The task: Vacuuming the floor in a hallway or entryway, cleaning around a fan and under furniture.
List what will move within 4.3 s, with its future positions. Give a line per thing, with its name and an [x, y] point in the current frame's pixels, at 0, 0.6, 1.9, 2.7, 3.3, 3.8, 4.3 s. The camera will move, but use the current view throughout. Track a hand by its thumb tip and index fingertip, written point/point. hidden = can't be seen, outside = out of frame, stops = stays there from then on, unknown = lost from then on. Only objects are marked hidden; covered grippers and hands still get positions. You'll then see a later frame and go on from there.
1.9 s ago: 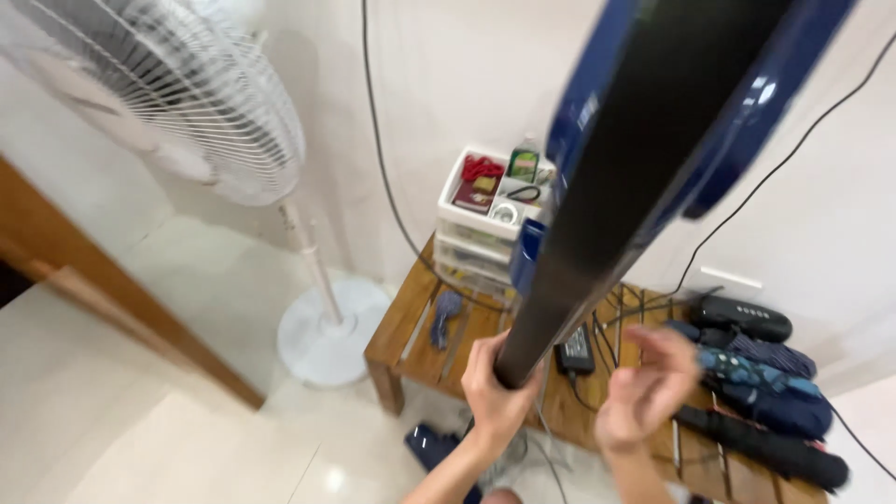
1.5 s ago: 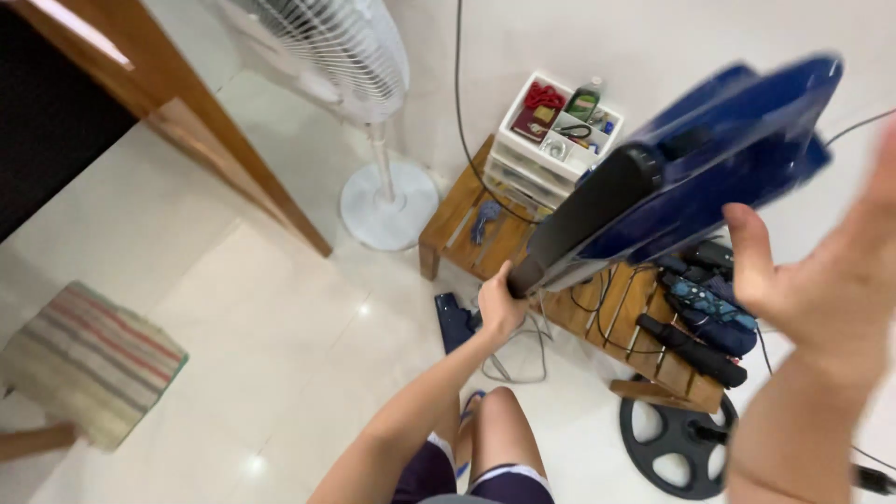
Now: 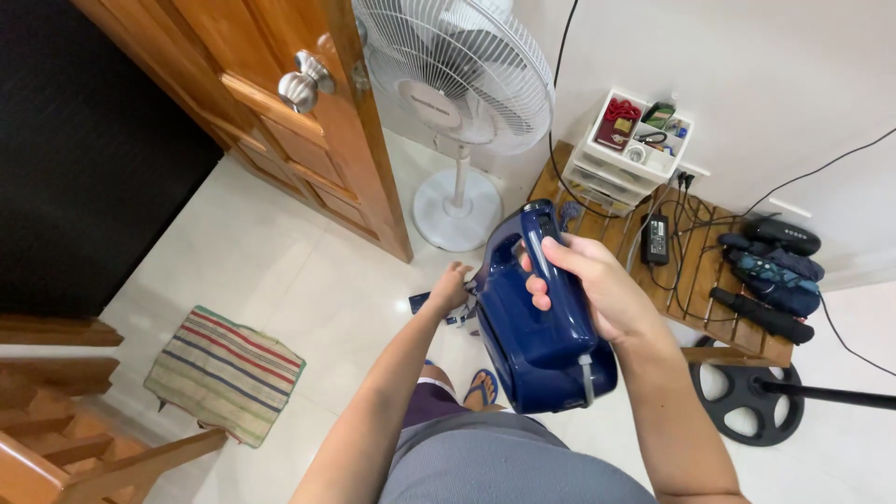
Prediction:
blue stick vacuum cleaner: [525, 315] [440, 263] [456, 311] [409, 318] [403, 302] [367, 249] [319, 168]
wooden panel door: [280, 119] [243, 34] [189, 53] [117, 278] stops
left hand: [464, 290]/[472, 265] [383, 198]/[389, 179] [349, 262]/[340, 240] [388, 296]/[382, 257] [387, 283]/[386, 261] [365, 236]/[363, 219] [327, 175]/[321, 152]
right hand: [545, 242]/[532, 255] [465, 199]/[454, 216] [446, 253]/[463, 256] [367, 286]/[378, 309] [367, 278]/[379, 298] [323, 211]/[335, 229] [268, 138]/[288, 147]

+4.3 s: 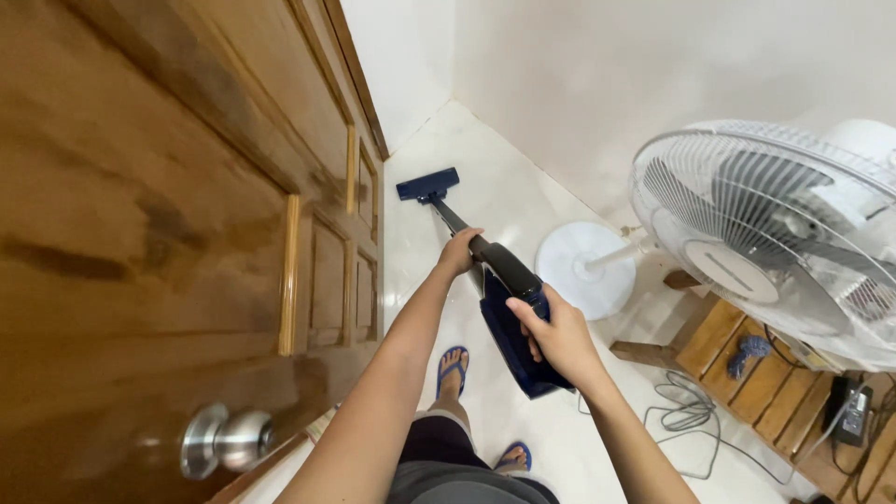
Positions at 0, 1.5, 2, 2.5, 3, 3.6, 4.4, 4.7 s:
blue stick vacuum cleaner: [504, 287] [520, 142] [495, 87] [449, 54] [452, 69] [504, 135] [468, 86] [442, 61]
left hand: [480, 257]/[484, 231] [496, 156]/[491, 133] [479, 116]/[474, 92] [443, 95]/[437, 72] [437, 99]/[433, 82] [485, 158]/[490, 137] [453, 122]/[450, 99] [430, 101]/[424, 82]
right hand: [511, 302]/[521, 309] [534, 130]/[554, 130] [492, 44]/[516, 39] [426, 1]/outside [437, 23]/[460, 17] [480, 76]/[521, 92] [456, 33]/[484, 41] [429, 8]/[457, 4]

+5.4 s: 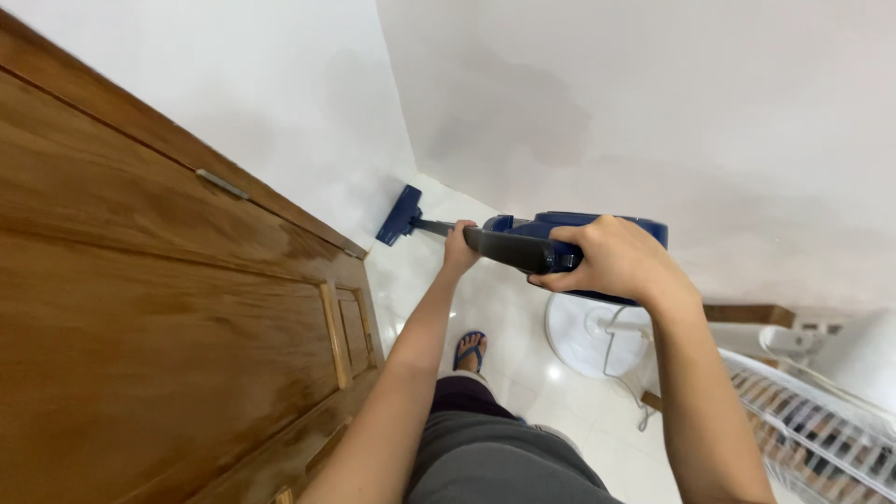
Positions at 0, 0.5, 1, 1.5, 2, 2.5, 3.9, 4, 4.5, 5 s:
blue stick vacuum cleaner: [515, 246] [539, 249] [509, 174] [516, 130] [512, 132] [456, 148] [409, 272] [404, 271] [422, 275] [482, 356]
left hand: [487, 249]/[473, 221] [517, 264]/[508, 237] [494, 202]/[478, 177] [491, 170]/[476, 147] [487, 170]/[475, 143] [440, 178]/[430, 151] [396, 238]/[405, 238] [392, 238]/[401, 236] [399, 237]/[407, 233] [494, 287]/[490, 303]
right hand: [536, 283]/[559, 258] [547, 268]/[584, 252] [529, 165]/[554, 151] [544, 102]/[569, 90] [526, 98]/[546, 88] [447, 121]/[475, 116] [400, 263]/[402, 269] [394, 261]/[397, 266] [410, 258]/[408, 270] [494, 363]/[495, 377]

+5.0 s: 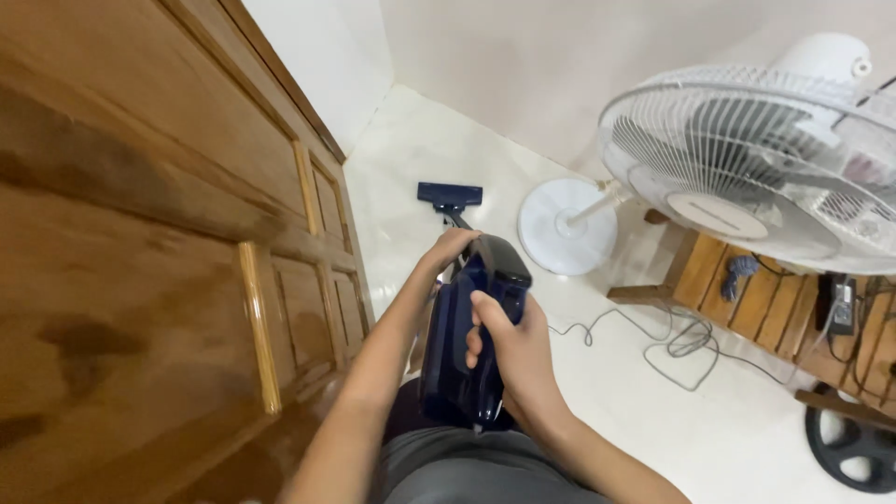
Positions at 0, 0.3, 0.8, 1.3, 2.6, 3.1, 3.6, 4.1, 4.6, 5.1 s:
blue stick vacuum cleaner: [473, 294] [455, 294] [423, 254] [435, 258] [483, 318] [486, 296] [534, 420] outside [530, 416] outside
left hand: [481, 228]/[480, 244] [472, 239]/[473, 252] [447, 210]/[450, 223] [442, 232]/[454, 218] [487, 275]/[498, 253] [483, 263]/[506, 239] [503, 354]/[524, 345] [562, 485]/[572, 471] [505, 353]/[513, 343] [550, 450]/[558, 442]
right hand: [475, 292]/[479, 306] [455, 299]/[455, 311] [430, 250]/[425, 261] [440, 265]/[436, 276] [507, 339]/[507, 343] [499, 305]/[495, 317] [546, 476]/[552, 495] outside outside outside

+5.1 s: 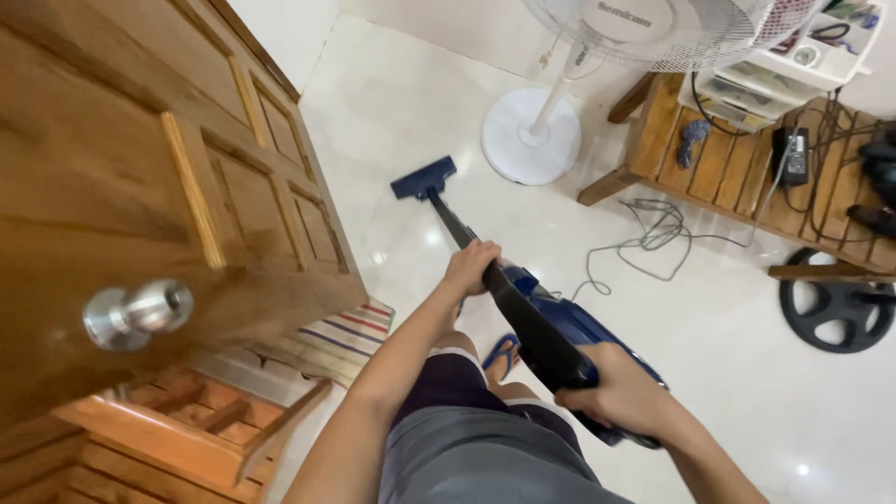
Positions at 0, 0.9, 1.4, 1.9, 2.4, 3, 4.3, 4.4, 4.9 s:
blue stick vacuum cleaner: [529, 315] [478, 304] [637, 384] [596, 299] [531, 218] [651, 341] [677, 384] [679, 376] [752, 386]
left hand: [493, 272]/[498, 262] [450, 257]/[451, 236] [572, 333]/[576, 309] [542, 269]/[551, 249] [491, 202]/[502, 179] [574, 297]/[582, 283] [587, 317]/[596, 303] [587, 316]/[595, 302] [635, 332]/[634, 314]
right hand: [560, 395]/[574, 392] [488, 364]/[495, 362] [669, 459]/[695, 442] [620, 338]/[630, 331] [543, 236]/[552, 240] [700, 387]/[714, 378] [765, 461]/[748, 436] [761, 461]/[749, 438] outside/[875, 450]

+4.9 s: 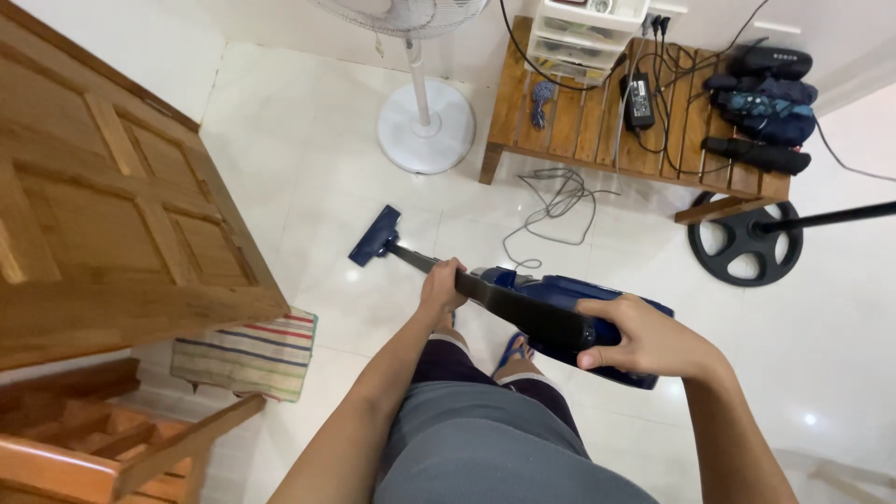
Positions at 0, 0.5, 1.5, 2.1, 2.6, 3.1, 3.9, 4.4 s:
blue stick vacuum cleaner: [521, 308] [550, 301] [537, 284] [519, 289] [520, 288] [517, 280] [489, 269] [489, 269]
left hand: [467, 287]/[463, 271] [494, 286]/[490, 269] [543, 294]/[538, 270] [533, 285]/[530, 264] [526, 284]/[522, 262] [532, 283]/[526, 258] [476, 216]/[468, 187] [466, 126]/[448, 107]
right hand: [577, 366]/[583, 337] [667, 334]/[645, 329] [654, 305]/[650, 305] [619, 302]/[615, 299] [624, 303]/[621, 296] [602, 299]/[598, 280] [504, 210]/[514, 189] [522, 90]/[527, 78]

